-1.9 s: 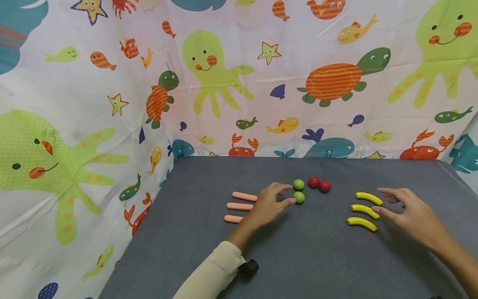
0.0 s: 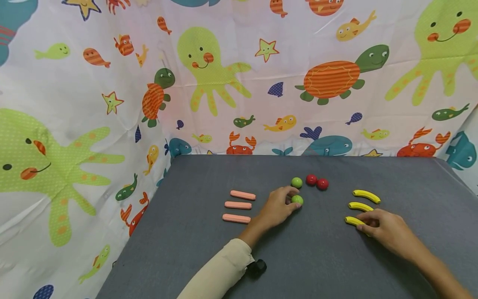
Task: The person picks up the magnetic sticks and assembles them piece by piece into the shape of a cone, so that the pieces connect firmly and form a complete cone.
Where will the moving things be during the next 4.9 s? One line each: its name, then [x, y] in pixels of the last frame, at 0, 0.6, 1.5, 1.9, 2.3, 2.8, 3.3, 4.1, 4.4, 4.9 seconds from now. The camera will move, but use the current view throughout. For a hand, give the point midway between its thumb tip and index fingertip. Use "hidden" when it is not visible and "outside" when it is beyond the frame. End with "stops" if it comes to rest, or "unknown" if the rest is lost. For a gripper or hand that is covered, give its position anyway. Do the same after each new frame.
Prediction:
green magnetic ball: [297, 201] [296, 204] [307, 215] [310, 219] [313, 223] [313, 224] [312, 223] [316, 224] [318, 228] [319, 231]
curved yellow magnetic stick: [358, 223] [352, 222] [336, 225] [333, 227] [331, 229] [331, 232] [334, 243] [313, 243] [310, 243] [304, 239]
left hand: [301, 198] [301, 203] [311, 214] [314, 218] [317, 221] [315, 222] [308, 226] [313, 245] [307, 242] [300, 230]
right hand: [356, 222] [350, 222] [334, 225] [330, 228] [329, 228] [325, 228] [315, 222] [314, 224] [314, 222] [317, 229]

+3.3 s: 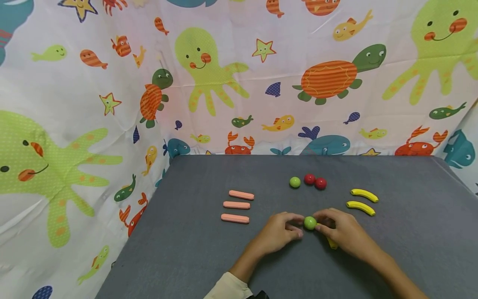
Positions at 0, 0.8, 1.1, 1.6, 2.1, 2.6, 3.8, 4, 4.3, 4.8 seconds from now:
green magnetic ball: [310, 223] [314, 224] [316, 227] [317, 230] [316, 233] stops
curved yellow magnetic stick: [332, 243] [311, 243] [308, 243] [302, 239] [303, 240] [306, 242] hidden hidden hidden hidden
left hand: [306, 226] [311, 244] [305, 241] [298, 229] [312, 225] [319, 230] stops
right hand: [313, 222] [312, 223] [312, 222] [315, 228] [318, 223] [329, 201] [354, 198] [353, 201] [354, 205] [355, 208]

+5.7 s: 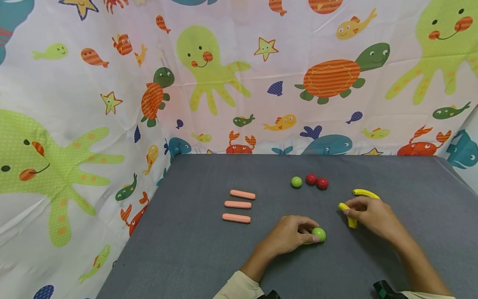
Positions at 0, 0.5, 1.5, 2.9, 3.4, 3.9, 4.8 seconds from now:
green magnetic ball: [319, 234] [318, 234] [318, 235] [329, 232] [333, 234] stops
curved yellow magnetic stick: hidden hidden hidden [319, 245] [327, 249] stops
curved yellow magnetic stick: [349, 213] [337, 217] [330, 222] [328, 214] [323, 216] stops
left hand: [321, 232] [320, 233] [319, 233] [312, 245] [320, 251] [322, 253] [303, 199]
right hand: [345, 208] [335, 210] [327, 213] [326, 214] [323, 214] stops

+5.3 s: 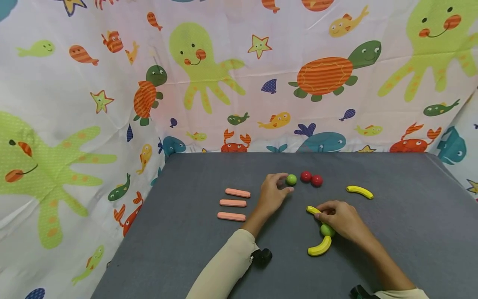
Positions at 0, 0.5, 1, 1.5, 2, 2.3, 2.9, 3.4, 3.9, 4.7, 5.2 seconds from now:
green magnetic ball: [291, 179] [291, 179] [291, 182] [292, 183] [291, 188] [292, 192] [295, 200] [296, 201] [300, 206] stops
curved yellow magnetic stick: [315, 212] [316, 212] [315, 212] [316, 212] [316, 211] [316, 211] [317, 210] [316, 209] [314, 211] [314, 211] [319, 221]
left hand: [293, 181] [294, 177] [295, 180] [296, 180] [297, 187] [296, 190] [300, 196] [302, 200] [304, 203] [300, 203] [304, 228]
right hand: [316, 213] [316, 213] [316, 214] [316, 214] [316, 213] [317, 212] [316, 211] [316, 211] [314, 212] [314, 212] [301, 204]

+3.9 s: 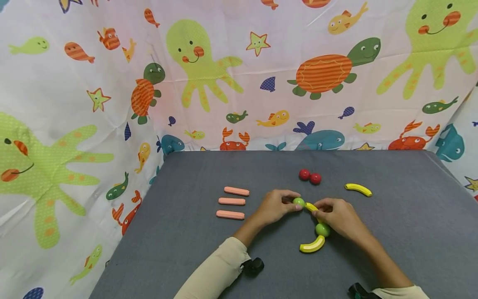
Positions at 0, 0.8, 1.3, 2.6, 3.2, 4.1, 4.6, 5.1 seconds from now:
green magnetic ball: [323, 230] [323, 230] [322, 230] [316, 237] [303, 235] [289, 228] [281, 223] [276, 213]
green magnetic ball: [299, 203] [299, 204] [299, 205] [315, 207] [321, 213] [319, 222] [313, 226] [307, 224]
curved yellow magnetic stick: [314, 246] [313, 245] [313, 246] [299, 240] [287, 230] [280, 216] [278, 210] [279, 200]
curved yellow magnetic stick: [313, 209] [313, 209] [318, 218] [323, 225] [318, 232] [306, 234] [297, 234] [289, 227]
left hand: [303, 201] [299, 201] [302, 226] [292, 229] [287, 217] [283, 204] [283, 200] [283, 193]
right hand: [313, 210] [312, 210] [300, 202] [310, 205] [316, 211] [315, 220] [312, 225] [306, 224]

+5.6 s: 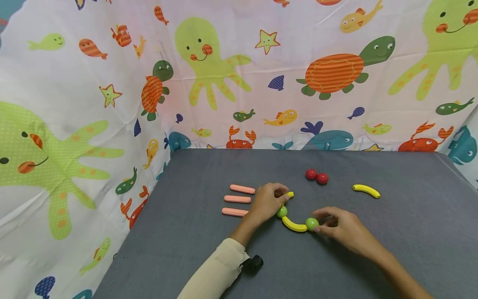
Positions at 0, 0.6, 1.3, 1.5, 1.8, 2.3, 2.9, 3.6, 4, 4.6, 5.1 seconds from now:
curved yellow magnetic stick: [294, 226] [302, 231] hidden hidden hidden hidden hidden hidden hidden hidden hidden
curved yellow magnetic stick: [367, 189] [367, 189] [367, 189] [367, 189] [367, 189] [364, 192] [362, 205] [354, 207] [342, 210] [330, 213] [325, 216]
left hand: [291, 193] [312, 217] [318, 224] [317, 224] [317, 224] [317, 224] [317, 226] [316, 227] [314, 224] stops
right hand: [313, 221] [325, 203] [344, 185] [351, 185] [356, 185] [358, 189] [358, 200] [350, 201] [338, 201] [327, 206] [323, 208]

